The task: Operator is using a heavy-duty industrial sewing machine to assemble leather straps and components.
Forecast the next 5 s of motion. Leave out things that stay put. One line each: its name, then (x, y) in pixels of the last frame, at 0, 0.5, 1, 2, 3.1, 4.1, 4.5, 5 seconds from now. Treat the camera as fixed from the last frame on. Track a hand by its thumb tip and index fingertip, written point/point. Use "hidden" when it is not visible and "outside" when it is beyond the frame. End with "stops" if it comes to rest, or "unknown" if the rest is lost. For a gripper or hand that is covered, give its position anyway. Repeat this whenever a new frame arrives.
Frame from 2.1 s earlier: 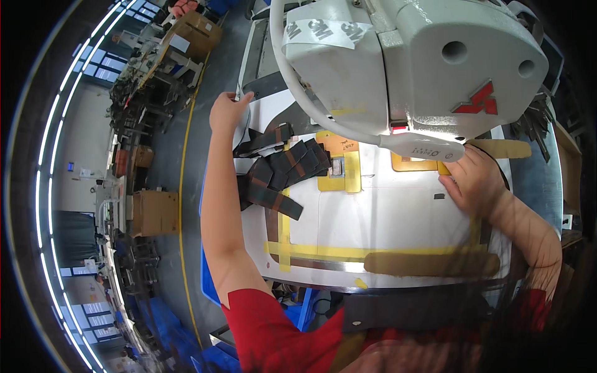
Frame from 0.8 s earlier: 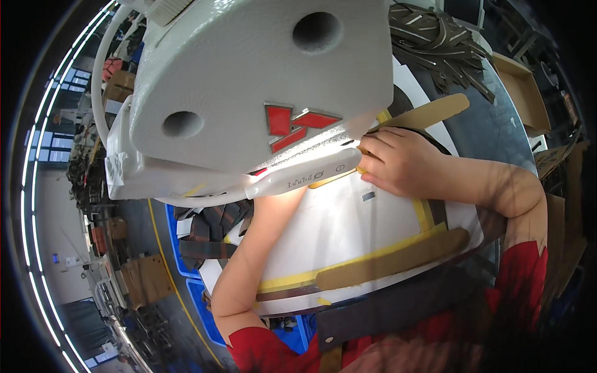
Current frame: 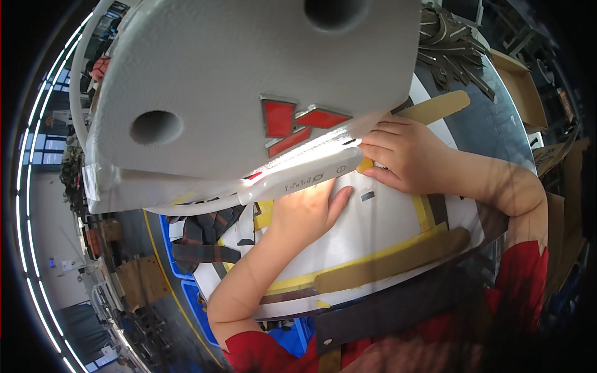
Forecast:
dark plaid fabric strip: (248, 220) (250, 221) (251, 221) (246, 221) (241, 219) (419, 150) (482, 106) (500, 111)
olive-brown zipper strip: (420, 113) (420, 113) (422, 113) (420, 114) (431, 107) (445, 198) (405, 204) (408, 163)
left hand: (342, 190)/(341, 154) (336, 189)/(343, 162) (344, 188)/(342, 166) (339, 190)/(337, 162) (329, 180)/(324, 166) (374, 226)/(370, 209) (389, 215)/(387, 198) (350, 204)/(342, 196)
right hand: (371, 174)/(361, 146) (373, 172)/(359, 144) (386, 169)/(374, 148) (372, 176)/(359, 151) (375, 166)/(364, 147) (427, 192)/(369, 206) (465, 126)/(431, 106) (505, 102)/(485, 97)

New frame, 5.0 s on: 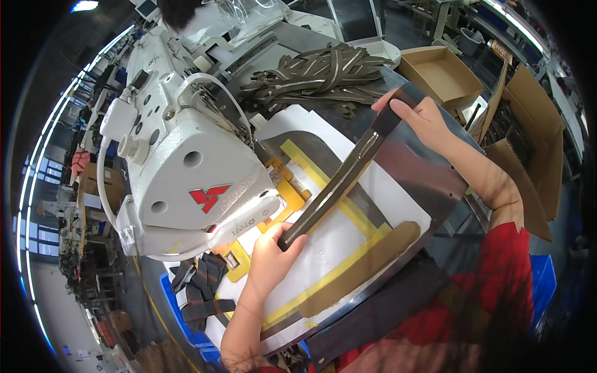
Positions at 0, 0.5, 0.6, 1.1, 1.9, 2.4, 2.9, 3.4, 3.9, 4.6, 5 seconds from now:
dark plaid fabric strip: (392, 112) (351, 176) (340, 180) (352, 178) (366, 168) (362, 168) (364, 170) (338, 171) (377, 114) stops
olive-brown zipper strip: (331, 193) (322, 220) (306, 226) (312, 239) (307, 237) (298, 242) (296, 242) (300, 222) (312, 215) (316, 217) (327, 209)
left hand: (305, 242)/(297, 237) (344, 217)/(330, 195) (329, 220)/(324, 213) (328, 234)/(326, 233) (322, 237)/(321, 234) (302, 229)/(305, 228) (313, 237)/(307, 234) (308, 232)/(303, 231) (309, 235)/(300, 232) (310, 232)/(304, 234) (312, 231)/(304, 216)
right hand: (390, 102)/(376, 108) (352, 156)/(337, 181) (348, 172)/(345, 194) (333, 223)/(329, 214) (325, 226)/(323, 219) (312, 215)/(319, 217) (311, 220)/(315, 220) (328, 173)/(335, 170) (313, 223)/(307, 212) (317, 226)/(318, 218) (320, 210)/(324, 201)

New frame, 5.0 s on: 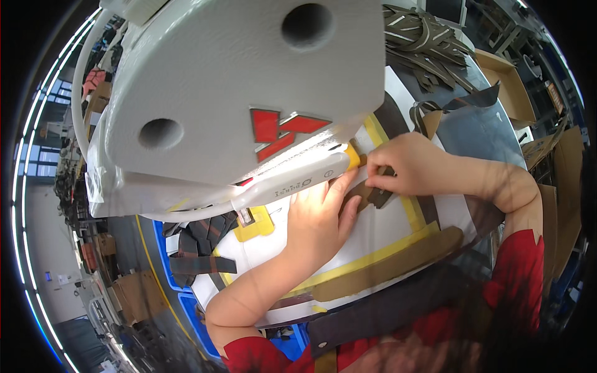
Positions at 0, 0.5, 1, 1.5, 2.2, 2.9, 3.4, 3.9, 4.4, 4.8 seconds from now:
dark plaid fabric strip: (470, 100) (474, 98) (479, 98) (478, 99) (479, 98) (472, 100) (486, 103) (368, 234) (270, 265) (302, 256)
olive-brown zipper strip: (381, 182) (376, 149) (373, 144) (370, 136) (370, 134) (423, 116) (357, 146) (393, 173) (365, 180) (373, 190)
left hand: (355, 201)/(353, 181) (358, 216)/(348, 172) (359, 206)/(343, 165) (359, 198)/(332, 154) (356, 200)/(337, 159) (351, 200)/(333, 169) (444, 168)/(452, 148) (356, 238)/(362, 233) (254, 303)/(244, 297) (274, 267)/(278, 264)
right hand: (372, 180)/(378, 171) (365, 134)/(371, 124) (367, 121)/(372, 107) (356, 131)/(352, 124) (353, 134)/(356, 127) (365, 176)/(353, 149) (355, 154)/(343, 143) (358, 152)/(350, 146) (366, 148)/(355, 144) (370, 148)/(358, 143)

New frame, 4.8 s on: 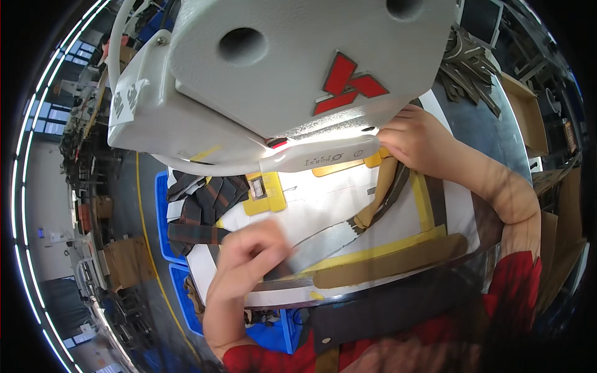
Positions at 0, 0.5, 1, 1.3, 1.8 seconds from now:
dark plaid fabric strip: (308, 241) (315, 213) (317, 218) (330, 225) (327, 230)
olive-brown zipper strip: (387, 185) (384, 185) (378, 192) stops
left hand: (278, 249)/(282, 246) (333, 153)/(325, 138) (324, 164)/(317, 147) (343, 180)/(339, 155) (343, 185)/(345, 155)
right hand: (387, 145)/(376, 138) (380, 151)/(370, 142) (371, 174)/(359, 149) (371, 173)/(360, 149) (376, 167)/(362, 149)

